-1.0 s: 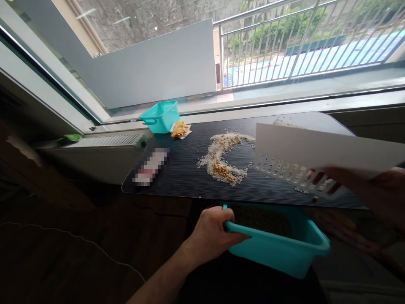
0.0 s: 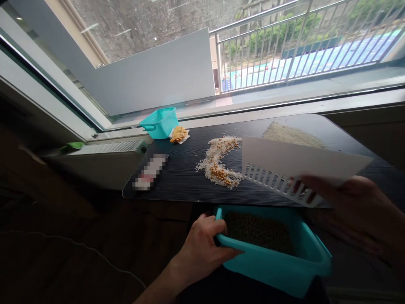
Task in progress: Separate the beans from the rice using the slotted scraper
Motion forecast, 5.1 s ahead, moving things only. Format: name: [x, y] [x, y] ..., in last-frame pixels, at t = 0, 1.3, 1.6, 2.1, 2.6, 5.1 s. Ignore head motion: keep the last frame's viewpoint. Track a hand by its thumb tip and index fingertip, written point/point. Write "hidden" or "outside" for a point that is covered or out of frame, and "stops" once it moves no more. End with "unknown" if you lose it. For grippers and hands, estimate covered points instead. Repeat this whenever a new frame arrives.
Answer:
white slotted scraper: [297, 169] [271, 166] [276, 170] [273, 173] [265, 171] hidden
teal plastic tub with beans: [271, 247] [246, 236] [246, 236] [245, 237] [243, 234] [230, 231]
left hand: [238, 251]/[215, 244] [217, 239]/[200, 240] [217, 239]/[199, 240] [217, 239]/[198, 240] [216, 238]/[197, 239] [203, 234]/[191, 242]
right hand: [289, 175]/[293, 187] [273, 174]/[279, 185] [278, 180]/[287, 186] [276, 181]/[283, 188] [270, 180]/[275, 188] unknown

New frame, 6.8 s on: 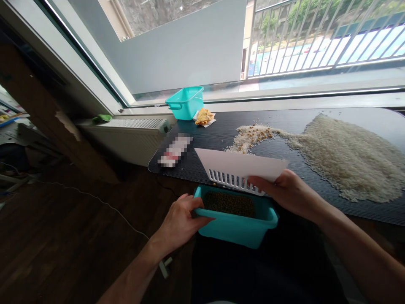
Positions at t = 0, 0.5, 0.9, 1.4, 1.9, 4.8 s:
white slotted scraper: [239, 170] [316, 178] [300, 179] [322, 175] [330, 165] [341, 193]
teal plastic tub with beans: [234, 215] [249, 221] [248, 221] [252, 223] [258, 226] [278, 236]
left hand: [208, 215]/[196, 219] [216, 222]/[205, 225] [218, 221]/[207, 224] [221, 220]/[212, 222] [226, 220]/[216, 222] [240, 226]/[227, 225]
right hand: [245, 179]/[243, 181] [309, 192]/[313, 200] [293, 197]/[289, 204] [315, 188]/[309, 196] [322, 177]/[323, 194] [332, 210]/[333, 215]

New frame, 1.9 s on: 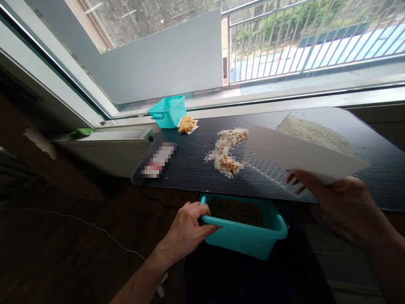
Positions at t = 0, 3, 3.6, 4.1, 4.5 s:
white slotted scraper: [296, 160] [307, 184] [285, 172] [313, 167] [338, 161]
teal plastic tub with beans: [242, 225] [260, 232] [249, 226] [255, 230] [265, 232]
left hand: [213, 223]/[203, 227] [227, 227]/[213, 228] [218, 224]/[206, 226] [224, 224]/[213, 225] [232, 225]/[219, 226]
right hand: [291, 172]/[295, 186] [300, 201]/[304, 205] [283, 185]/[283, 192] unknown

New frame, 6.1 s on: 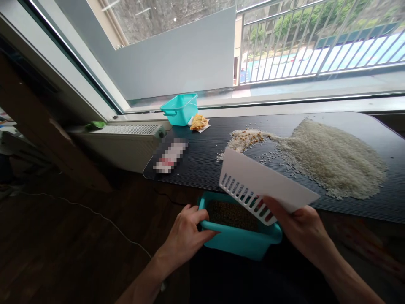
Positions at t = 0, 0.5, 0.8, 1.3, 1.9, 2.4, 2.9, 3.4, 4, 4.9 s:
white slotted scraper: [261, 185] [330, 169] [286, 157] [284, 163] [294, 176] [290, 178] [304, 188] [277, 174] [232, 185] hidden
teal plastic tub with beans: [239, 225] [260, 230] [258, 230] [260, 230] [262, 231] [260, 230] [258, 228] [246, 222] [220, 215] [239, 222]
left hand: [212, 227]/[202, 231] [226, 226]/[217, 226] [226, 225]/[215, 226] [227, 226]/[214, 226] [228, 227]/[215, 227] [227, 225]/[215, 226] [224, 224]/[212, 224] [217, 222]/[205, 222] [199, 213]/[184, 217] [212, 218]/[199, 221]
right hand: [261, 197]/[258, 202] [321, 180]/[318, 193] [286, 170]/[286, 182] [287, 175]/[289, 187] [296, 187]/[300, 196] [291, 187]/[294, 193] [302, 199]/[300, 198] [275, 188]/[275, 191] [239, 192]/[238, 194] unknown

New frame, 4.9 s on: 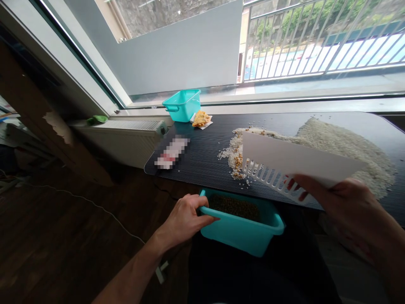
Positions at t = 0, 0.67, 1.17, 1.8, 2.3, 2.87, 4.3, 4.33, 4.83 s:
white slotted scraper: hidden [285, 167] [292, 170] [280, 177] [264, 180] [296, 170] [298, 156] [293, 158] [347, 152]
teal plastic tub with beans: [240, 220] [241, 221] [240, 220] [240, 219] [239, 219] [242, 221] [251, 227] stops
left hand: [212, 216]/[199, 218] [213, 216]/[201, 219] [213, 216]/[200, 219] [213, 216]/[202, 218] [210, 216]/[199, 218] [214, 217]/[204, 217] [221, 219]/[210, 219] stops

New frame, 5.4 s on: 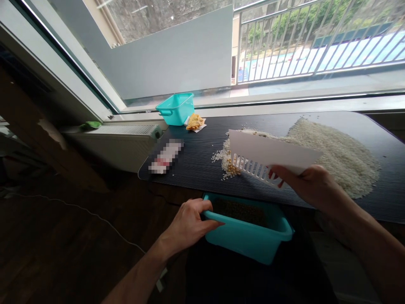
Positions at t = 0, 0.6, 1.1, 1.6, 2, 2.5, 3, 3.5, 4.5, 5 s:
white slotted scraper: [270, 155] [294, 171] [283, 158] [277, 165] [274, 172] [269, 174] [266, 178] [243, 171] [272, 168] [256, 176]
teal plastic tub with beans: [246, 226] [247, 228] [247, 227] [244, 225] [242, 225] [238, 223] [235, 222] [228, 218] [231, 219] [232, 219]
left hand: [218, 220]/[202, 222] [216, 221]/[204, 224] [216, 221]/[202, 223] [215, 220]/[203, 222] [215, 220]/[202, 222] [212, 219]/[198, 222] [211, 218]/[196, 220] [204, 215]/[191, 217] [208, 215]/[192, 219] [208, 215]/[194, 219]
right hand: [269, 166]/[273, 178] [287, 181]/[295, 193] [283, 170]/[284, 184] [281, 176]/[281, 188] [280, 184]/[277, 188] [276, 185]/[270, 187] [272, 188]/[266, 189] [247, 184]/[247, 187] [272, 177]/[277, 194] [259, 188]/[260, 196]

